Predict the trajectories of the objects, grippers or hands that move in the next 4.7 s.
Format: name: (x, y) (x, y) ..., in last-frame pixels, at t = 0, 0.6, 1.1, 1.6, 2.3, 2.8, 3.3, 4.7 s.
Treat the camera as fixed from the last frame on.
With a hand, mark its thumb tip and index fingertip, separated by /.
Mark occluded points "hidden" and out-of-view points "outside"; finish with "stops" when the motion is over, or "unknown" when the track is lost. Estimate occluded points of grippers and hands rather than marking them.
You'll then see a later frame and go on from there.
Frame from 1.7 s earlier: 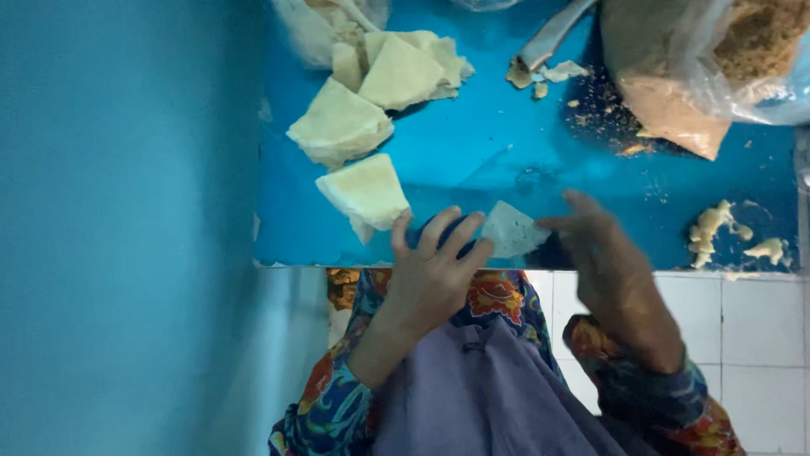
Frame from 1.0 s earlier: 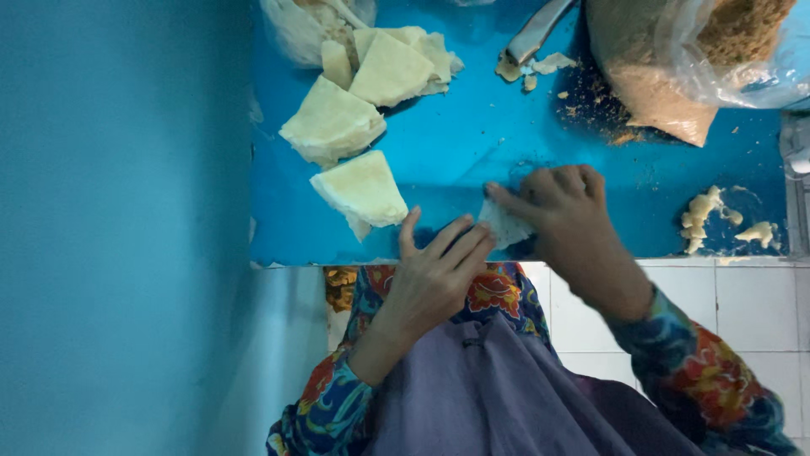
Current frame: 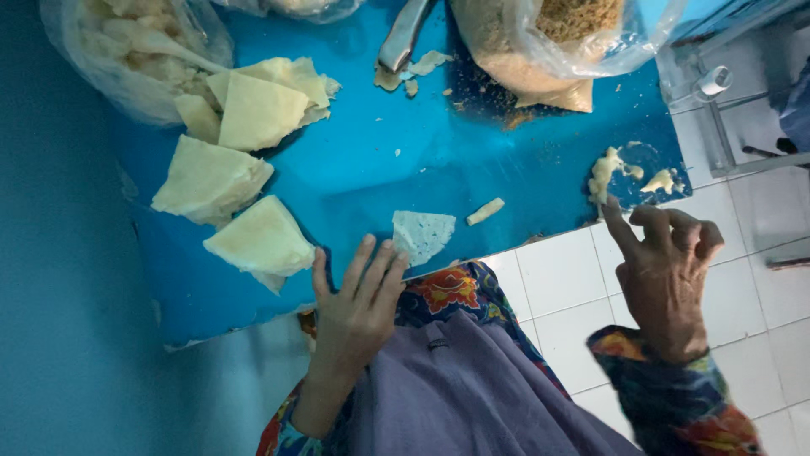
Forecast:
thin translucent pastry wrapper: (423, 236) (407, 244) (381, 260) stops
stack of pale triangular wrappers: (270, 104) (270, 104) (270, 104) (256, 92) (303, 17) (275, 74) (263, 62) (250, 96)
folded triangular wrapper piece: (196, 117) (196, 117) (196, 117) (196, 117) (200, 96) (203, 80) (224, 102) (262, 75)
left hand: (398, 280)/(401, 258) (404, 276)/(409, 252) (406, 274)/(411, 252) (343, 230)/(342, 208) (211, 72)/(182, 65) (184, 61)/(187, 50) (215, 84)/(199, 71) (246, 62)/(284, 54)
right hand: (657, 246)/(609, 207) (473, 221)/(415, 209) (455, 207)/(424, 175) (280, 94)/outside (293, 6)/outside (280, 45)/outside (295, 102)/(261, 12) (403, 15)/outside

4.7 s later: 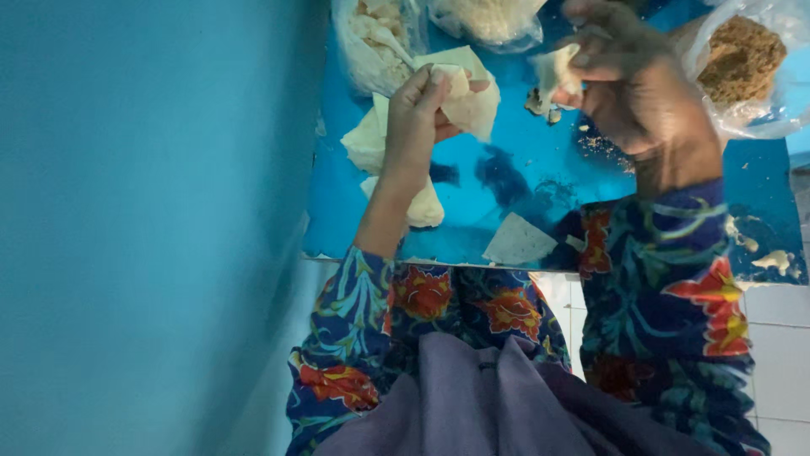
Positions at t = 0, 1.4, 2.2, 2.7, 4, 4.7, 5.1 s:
folded triangular wrapper piece: (448, 84) (394, 122) stops
left hand: (441, 72)/(467, 74) (452, 182)/(462, 160) (515, 249)/(507, 234) (496, 271)/(498, 265) (499, 262)/(488, 252) (500, 264)/(493, 262) (501, 263)/(493, 260)
right hand: (580, 63)/(573, 16) (545, 237)/(559, 170) (543, 264)/(576, 197) (537, 266)/(554, 210) (729, 71)/(750, 52) (516, 248)/(519, 218) (538, 271)/(521, 225)

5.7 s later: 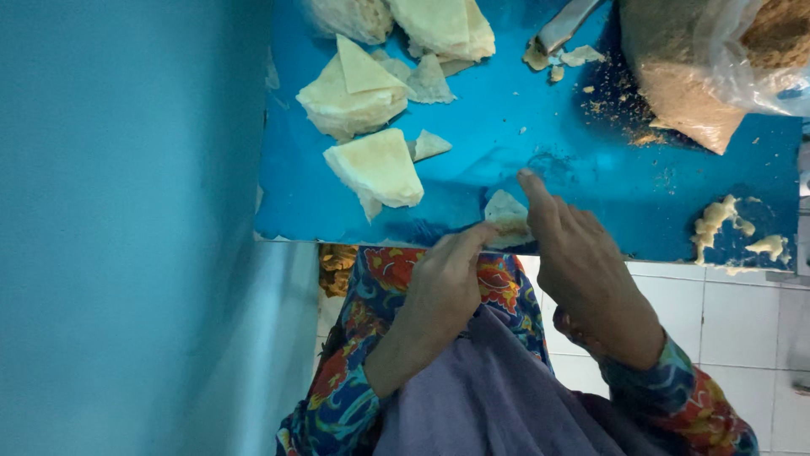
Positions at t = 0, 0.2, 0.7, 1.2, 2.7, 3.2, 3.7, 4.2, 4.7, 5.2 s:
thin translucent pastry wrapper: (508, 220) (507, 219) (504, 211) (496, 210) (502, 207) (508, 214) (505, 213) (501, 208) (496, 203) (588, 230)
small torn wrapper scrap: (430, 144) (430, 144) (430, 144) (430, 144) (430, 144) (430, 144) (430, 144) (430, 144) (430, 144) (461, 177)
left hand: (477, 249)/(488, 230) (478, 259)/(501, 228) (486, 240)/(499, 223) (489, 247)/(497, 224) (489, 229)/(494, 209) (490, 235)/(494, 219) (490, 229)/(495, 213) (484, 229)/(487, 219) (496, 232)/(481, 181) (429, 150)/(426, 146)
right hand: (550, 237)/(528, 174) (553, 249)/(531, 181) (526, 251)/(518, 192) (516, 229)/(502, 159) (525, 227)/(525, 161) (534, 233)/(566, 165) (523, 227)/(525, 155) (521, 234)/(519, 164) (543, 242)/(520, 177) (588, 231)/(638, 166)

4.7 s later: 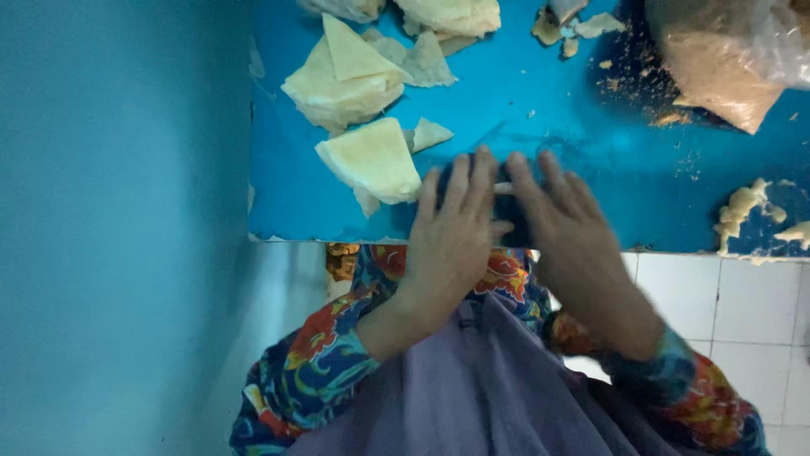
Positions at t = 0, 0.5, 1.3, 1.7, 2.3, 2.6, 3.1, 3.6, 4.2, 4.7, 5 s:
thin translucent pastry wrapper: (502, 189) (602, 217) hidden hidden hidden hidden hidden hidden hidden hidden hidden
small torn wrapper scrap: (430, 134) (462, 163) (506, 204) (519, 194) (471, 56) (467, 56) (460, 56) stops
thin translucent pastry wrapper: hidden hidden hidden hidden hidden hidden hidden (501, 148) (524, 166) (524, 175) (535, 179)
left hand: (502, 219)/(486, 166) (430, 133)/(426, 129) (504, 200)/(525, 194) (487, 185)/(532, 194) (467, 183)/(492, 153) (423, 192)/(428, 165) (369, 154)/(336, 119) (497, 178)/(488, 154) (511, 196)/(514, 160) (511, 205)/(512, 166) (519, 206)/(514, 168)
right hand: (553, 229)/(528, 161) (601, 218)/(660, 147) (588, 293)/(602, 276) (538, 203)/(584, 147) (502, 58)/outside (415, 55)/outside (419, 133)/(407, 66) (519, 200)/(557, 118) (528, 204)/(569, 143) (529, 199)/(578, 150) (536, 200)/(583, 151)

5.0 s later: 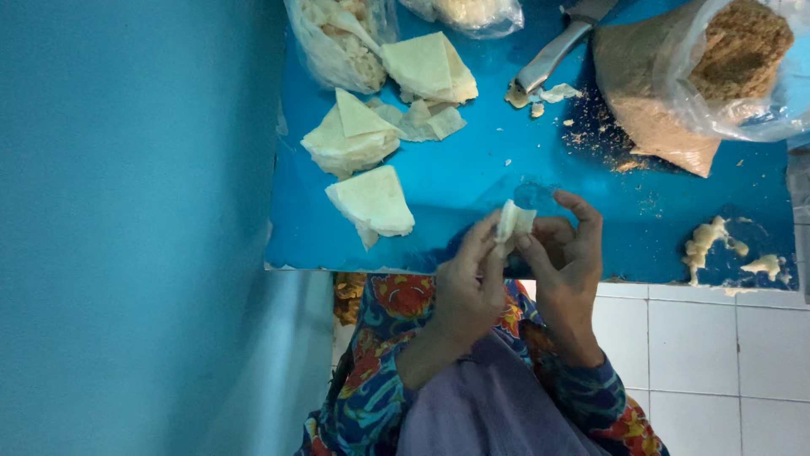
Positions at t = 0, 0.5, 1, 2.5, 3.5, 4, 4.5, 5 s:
thin translucent pastry wrapper: (520, 222) (674, 217) (529, 236) (526, 237) (530, 236) (522, 235) (530, 238) (535, 237)
thin pale wedge-shaped wrapper: (504, 223) (412, 190) (436, 202) stops
left hand: (503, 245)/(498, 212) (417, 201)/(405, 175) (495, 265)/(500, 254) (497, 272)/(513, 253) (504, 249)/(495, 235) (498, 241)/(495, 246) (504, 246)/(506, 239) (496, 269)/(518, 245)
right hand: (521, 240)/(558, 197) (661, 230)/(719, 196) (600, 246)/(585, 204) (571, 248)/(534, 222) (709, 90)/(738, 59) (533, 253)/(523, 215) (560, 253)/(574, 196) (566, 250)/(568, 193)

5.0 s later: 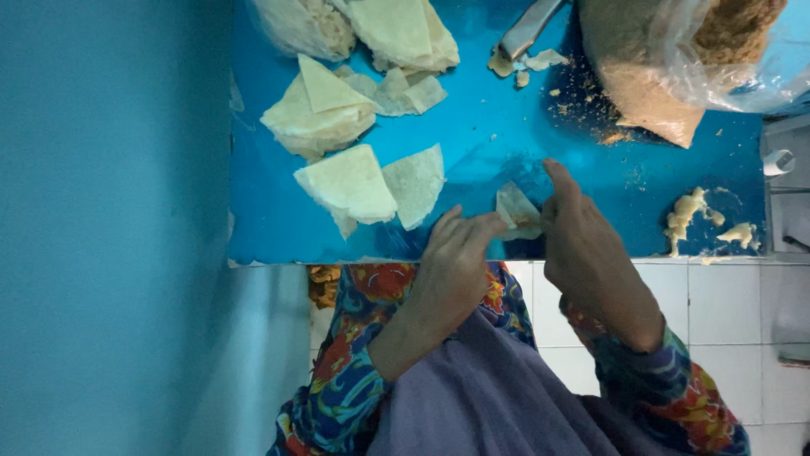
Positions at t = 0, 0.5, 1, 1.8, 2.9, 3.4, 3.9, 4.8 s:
thin translucent pastry wrapper: (518, 213) (516, 212) (513, 210) (510, 202) hidden (505, 198) (506, 182) hidden
thin pale wedge-shaped wrapper: (416, 184) (416, 184) (416, 184) (416, 184) (416, 184) (416, 184) (416, 184) (561, 228)
left hand: (478, 247)/(501, 222) (482, 247)/(501, 217) (492, 242)/(504, 222) (491, 221)/(495, 216) (487, 213)/(489, 206) (484, 226)/(483, 212) (445, 163)/(435, 132) (545, 236)/(542, 214)
right hand: (548, 225)/(550, 165) (544, 230)/(556, 165) (527, 224)/(537, 172) (518, 226)/(512, 160) (521, 221)/(519, 155) (532, 218)/(524, 174) (529, 202)/(533, 133) (585, 268)/(634, 226)

